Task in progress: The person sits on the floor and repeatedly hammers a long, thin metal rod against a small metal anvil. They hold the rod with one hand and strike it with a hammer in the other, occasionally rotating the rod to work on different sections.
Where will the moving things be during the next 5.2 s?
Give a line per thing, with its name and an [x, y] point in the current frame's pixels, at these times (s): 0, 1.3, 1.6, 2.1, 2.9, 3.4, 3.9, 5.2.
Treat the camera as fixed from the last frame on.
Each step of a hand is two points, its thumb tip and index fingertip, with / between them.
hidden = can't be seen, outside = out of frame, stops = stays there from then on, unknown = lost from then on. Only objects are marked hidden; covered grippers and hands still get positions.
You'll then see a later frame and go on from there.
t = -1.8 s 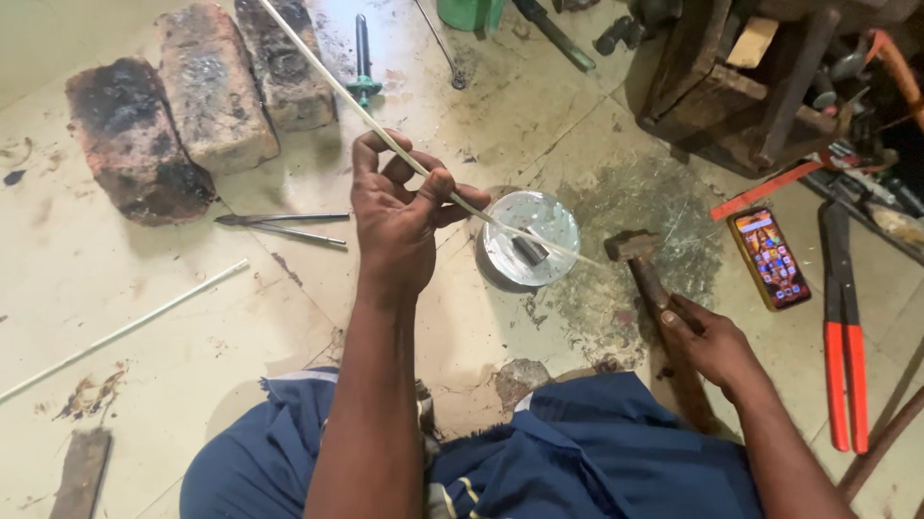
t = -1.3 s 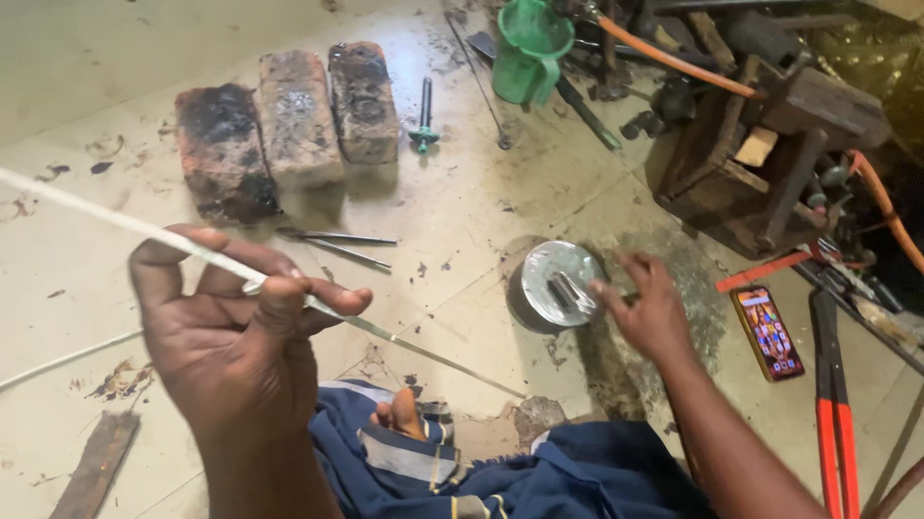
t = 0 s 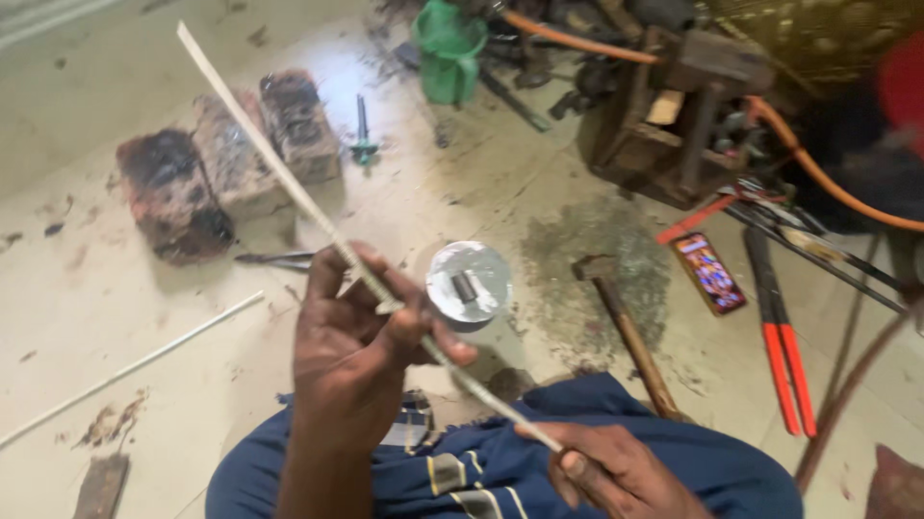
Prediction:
long thin silver metal rod: [354, 262] [521, 408] [323, 455] outside outside outside [380, 264] [439, 229]
left hand: [410, 317]/[383, 263] [542, 445]/[548, 405] [273, 361]/[286, 351] outside/[77, 511] [106, 517]/[124, 511] [116, 506]/[126, 503] [383, 269]/[380, 243] [468, 249]/[445, 234]
right hand: [558, 464]/[522, 429] outside outside outside outside outside [520, 444]/[514, 408] [504, 366]/[500, 336]

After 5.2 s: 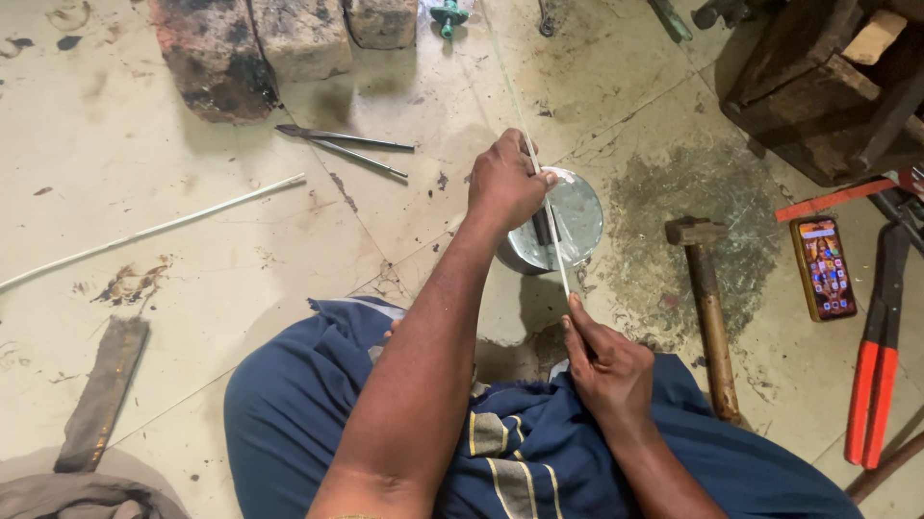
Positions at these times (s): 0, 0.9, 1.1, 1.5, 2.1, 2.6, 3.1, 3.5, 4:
long thin silver metal rod: [528, 144] [532, 149] [533, 148] [533, 152] [536, 153] [535, 158] [535, 167] [535, 158] [537, 155]
wooden-handled hammer: [709, 314] [709, 314] [709, 314] [709, 314] [709, 314] [709, 314] [709, 311] [690, 280] [673, 270]
right hand: [569, 327]/[574, 293] [567, 321]/[572, 288] [567, 317]/[572, 286] [564, 314]/[569, 284] [564, 310]/[569, 280] [554, 315]/[560, 283] [694, 317]/[722, 306] [684, 307]/[711, 263] [670, 305]/[680, 273]

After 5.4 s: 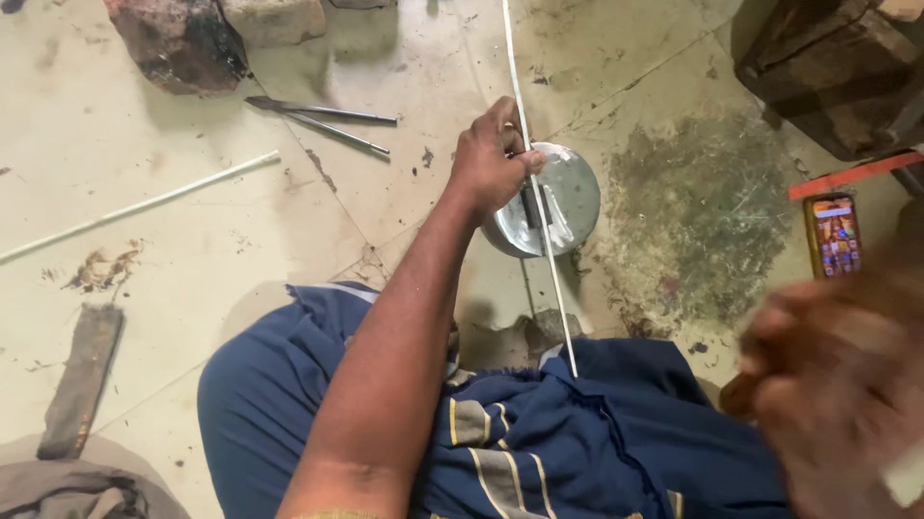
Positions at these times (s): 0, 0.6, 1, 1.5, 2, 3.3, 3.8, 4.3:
long thin silver metal rod: [527, 141] [526, 135] [526, 130] [523, 122] [521, 120] [517, 113] [520, 110] [509, 85]
wooden-handled hammer: [837, 346] [595, 288] [603, 284] [603, 267] [650, 251] [690, 302] [668, 294] [668, 294]
left hand: [532, 162]/[510, 140] [538, 160]/[517, 134] [538, 163]/[518, 136] [544, 153]/[510, 93] [535, 160]/[510, 109] [536, 159]/[525, 134] [544, 154]/[528, 128] [544, 146]/[519, 107]
right hand: [757, 323]/[779, 260] [615, 343]/[624, 289] [627, 341]/[636, 286] [621, 318]/[634, 265] [646, 304]/[670, 240] [686, 279]/[663, 275] [581, 299]/[572, 272] [574, 252]/[568, 234]

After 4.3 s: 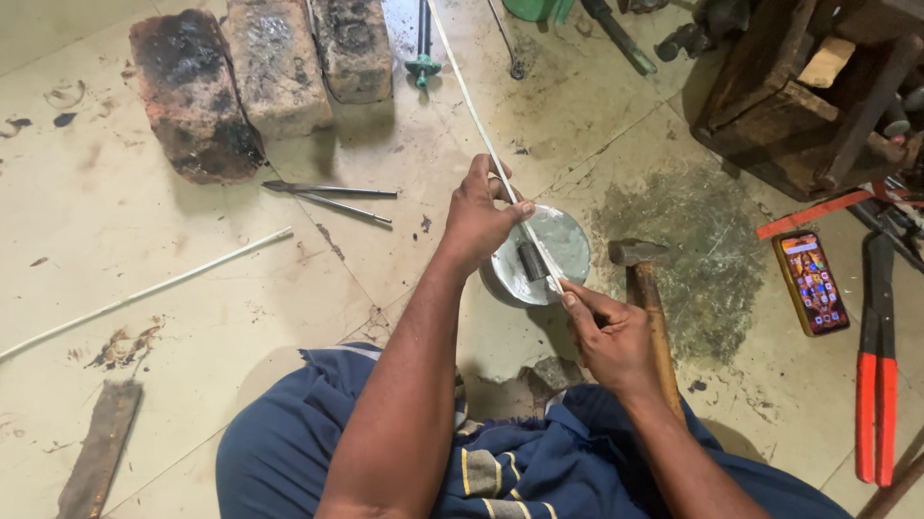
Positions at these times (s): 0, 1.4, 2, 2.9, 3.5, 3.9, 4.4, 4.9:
long thin silver metal rod: [494, 159] [503, 163] [508, 170] [503, 167] [505, 176] [505, 172] [504, 170] [502, 162]
wooden-handled hammer: [654, 329] [616, 298] [589, 299] [605, 297] [770, 283] [713, 325] [712, 318] [601, 302]
left hand: [529, 208]/[504, 176] [527, 208]/[507, 180] [531, 203]/[507, 169] [525, 202]/[491, 150] [524, 210]/[502, 176] [526, 210]/[504, 179] [523, 210]/[505, 179] [526, 204]/[506, 170]
right hand: [566, 300]/[559, 284] [621, 335]/[637, 280] [601, 327]/[604, 275] [627, 341]/[631, 300] [740, 369]/[709, 323] [675, 369]/[689, 321] [690, 345]/[671, 313] [617, 344]/[627, 292]

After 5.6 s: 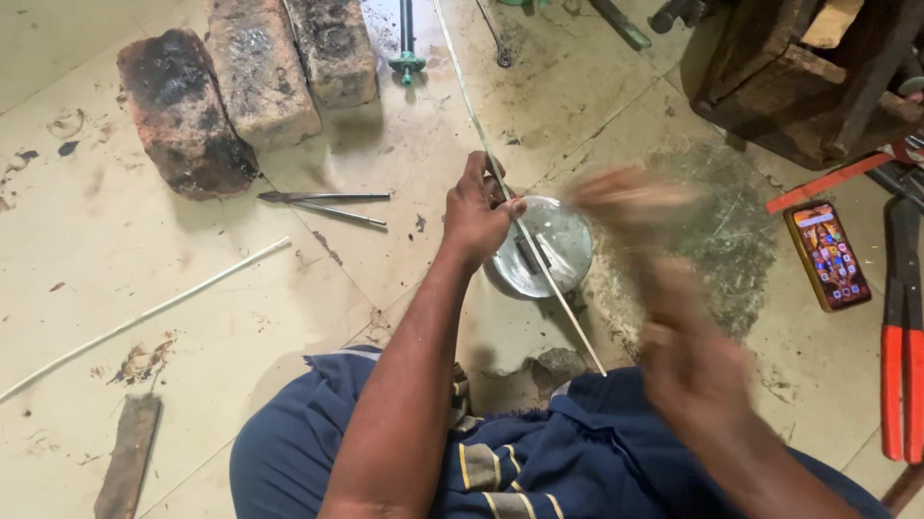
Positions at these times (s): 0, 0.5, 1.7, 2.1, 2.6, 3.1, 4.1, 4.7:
long thin silver metal rod: [488, 156] [485, 150] [470, 150] [490, 136] [555, 232] [524, 403] [517, 399] [496, 205]
wooden-handled hammer: [661, 288] [596, 279] [678, 328] stops
left hand: [520, 202]/[496, 171] [516, 203]/[489, 172] [510, 201]/[488, 172] [524, 186]/[496, 131] [657, 507]/[617, 337] outside outside/[555, 404] [539, 282]/[521, 241]
right hand: [648, 323]/[670, 254] [609, 310]/[614, 247] [584, 309]/[572, 301] [657, 310]/[633, 305] [747, 470]/[709, 462] outside outside [573, 417]/[573, 379]

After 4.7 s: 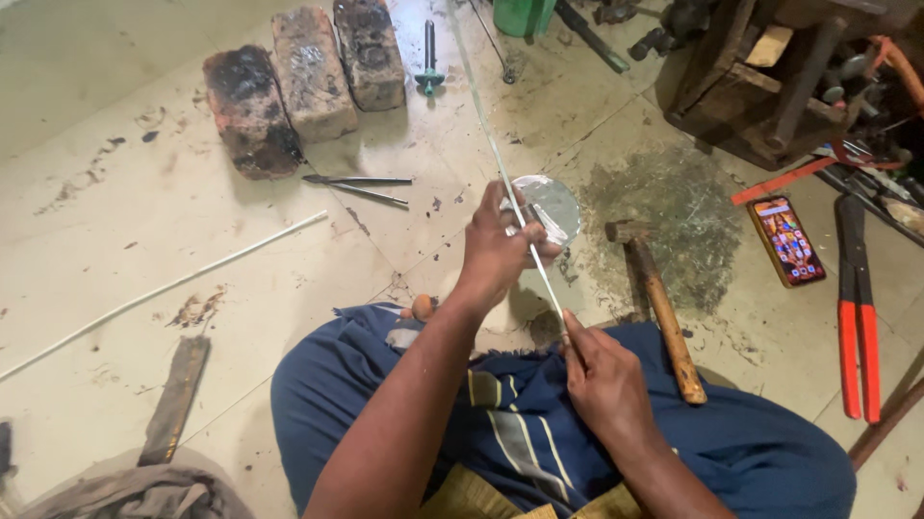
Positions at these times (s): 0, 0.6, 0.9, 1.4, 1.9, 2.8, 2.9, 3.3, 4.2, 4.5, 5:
long thin silver metal rod: [501, 166] [502, 145] stops
wooden-handled hammer: [658, 300] [658, 300] [658, 300] [658, 300] [661, 285] [587, 236] [645, 208] [590, 237] [674, 240] [587, 246] [680, 219]
left hand: [534, 230]/[520, 197] [522, 166]/[510, 159] [518, 163]/[505, 158] [520, 168]/[512, 154] [522, 169]/[508, 156] [521, 166]/[507, 143] [521, 169]/[507, 143] [527, 157]/[506, 137] [520, 168]/[509, 156] stops
right hand: [562, 341]/[562, 308] [583, 263]/[574, 240] [560, 255]/[559, 237] [552, 260]/[555, 243] [648, 289]/[667, 251] [601, 270]/[602, 225] [640, 253]/[654, 207] [602, 257]/[611, 214] [660, 288]/[671, 250] [610, 292]/[613, 245] [664, 262]/[681, 215]

